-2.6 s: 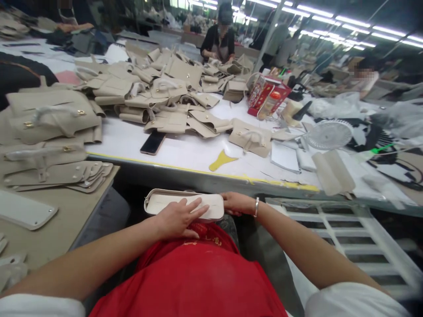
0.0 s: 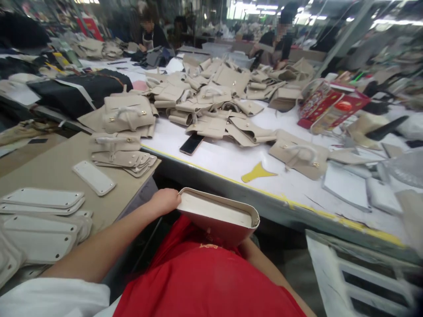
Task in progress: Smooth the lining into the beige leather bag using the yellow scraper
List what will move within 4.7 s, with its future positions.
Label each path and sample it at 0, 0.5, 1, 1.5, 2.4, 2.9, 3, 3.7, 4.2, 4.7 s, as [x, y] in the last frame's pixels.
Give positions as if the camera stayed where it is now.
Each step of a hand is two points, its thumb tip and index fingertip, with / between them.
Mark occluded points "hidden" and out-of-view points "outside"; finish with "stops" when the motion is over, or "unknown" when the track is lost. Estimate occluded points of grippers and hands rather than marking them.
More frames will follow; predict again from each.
beige leather bag with white lining: [217, 217] [213, 213] [211, 211] [214, 211] [216, 215] [215, 214] [215, 215] [211, 213] [208, 209] [208, 209]
left hand: [179, 196]/[175, 201] [180, 197]/[176, 203] [179, 197]/[176, 200] [182, 192]/[179, 199] [181, 195]/[178, 201] [182, 191]/[176, 200] [180, 191]/[176, 199] [188, 197]/[178, 200] [233, 244]/[239, 231] [234, 245]/[239, 229]

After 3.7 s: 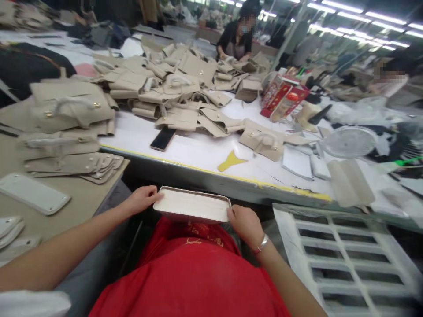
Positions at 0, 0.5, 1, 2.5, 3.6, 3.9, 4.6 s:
left hand: [167, 195]/[156, 200] [217, 231]/[221, 217] [218, 231]/[220, 216] [165, 193]/[157, 198] [206, 199]/[210, 200] [206, 199]/[209, 200] [192, 196]/[198, 198]
right hand: [231, 208]/[234, 217] [229, 204]/[231, 218] [227, 208]/[232, 216] [224, 204]/[231, 216] [223, 201]/[224, 204] [220, 199]/[221, 199] [203, 196]/[208, 193]

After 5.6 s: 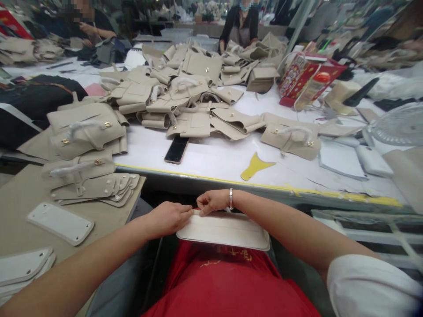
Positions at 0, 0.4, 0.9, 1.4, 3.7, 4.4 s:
left hand: [188, 220]/[194, 213] [204, 229]/[202, 217] [234, 253]/[234, 252] [238, 249]/[236, 248] [187, 232]/[184, 232] [179, 231]/[178, 235]
right hand: [202, 217]/[207, 210] [241, 221]/[248, 218] [262, 262]/[256, 259] [262, 256]/[258, 256] [203, 230]/[193, 249] [183, 230]/[172, 250]

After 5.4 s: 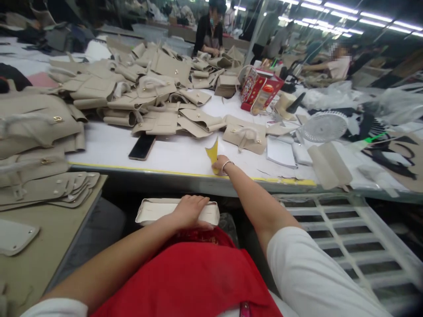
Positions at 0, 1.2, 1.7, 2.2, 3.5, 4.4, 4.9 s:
yellow scraper: [213, 155] [225, 211] [225, 220] [221, 212] [208, 201] [226, 230] [220, 230]
left hand: [211, 228]/[209, 200] [224, 192]/[221, 199] [228, 198]/[226, 202] [217, 186]/[216, 195] [189, 197]/[182, 206] [212, 231]/[212, 201] [209, 225]/[213, 192]
right hand: [212, 166]/[214, 164] [231, 221]/[238, 227] [231, 203]/[226, 200] [216, 197]/[222, 204] [189, 196]/[195, 197] [223, 213]/[227, 216] [219, 210]/[223, 216]

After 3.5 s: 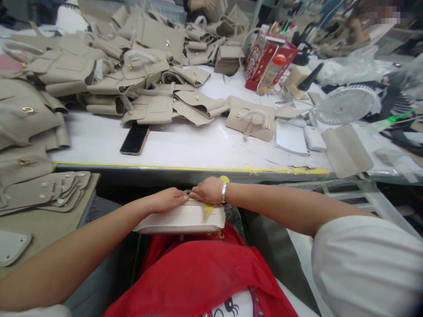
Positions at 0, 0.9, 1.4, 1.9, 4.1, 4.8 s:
beige leather bag with white lining: [182, 218] [177, 215] [176, 218] [173, 217] [173, 215] [174, 219]
yellow scraper: [213, 201] [233, 229] [227, 230] [224, 228] [227, 204] [225, 210]
left hand: [191, 198]/[184, 207] [218, 233]/[217, 200] [214, 227]/[219, 191] [208, 224]/[220, 195] [219, 233]/[218, 207] [214, 238]/[210, 206]
right hand: [191, 196]/[197, 195] [230, 213]/[233, 215] [225, 210]/[229, 215] [226, 209]/[230, 216] [234, 184]/[220, 197] [224, 188]/[212, 203]

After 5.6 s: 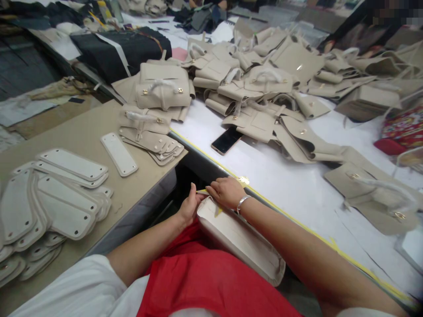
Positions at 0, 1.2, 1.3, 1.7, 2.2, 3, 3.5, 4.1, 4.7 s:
beige leather bag with white lining: [239, 241] [240, 240] [239, 239] [226, 231] [237, 244] [242, 239] [246, 238] [244, 240] [242, 241]
yellow scraper: [220, 204] [238, 214] [245, 218] [242, 258] [191, 250] [191, 229] [193, 230] [188, 222] [198, 228]
left hand: [193, 183]/[216, 197] [209, 193]/[217, 197] [202, 191]/[213, 197] [208, 203]/[213, 200] [209, 207]/[215, 202] [202, 191]/[216, 198] [211, 190]/[219, 197] [224, 210]/[225, 205] [226, 190]/[222, 195]
right hand: [207, 187]/[215, 191] [222, 200]/[228, 206] [234, 200]/[239, 211] [240, 247]/[242, 255] [197, 238]/[195, 248] [198, 222]/[195, 232] [201, 222]/[198, 229] [194, 221]/[187, 229] [205, 229]/[197, 242]

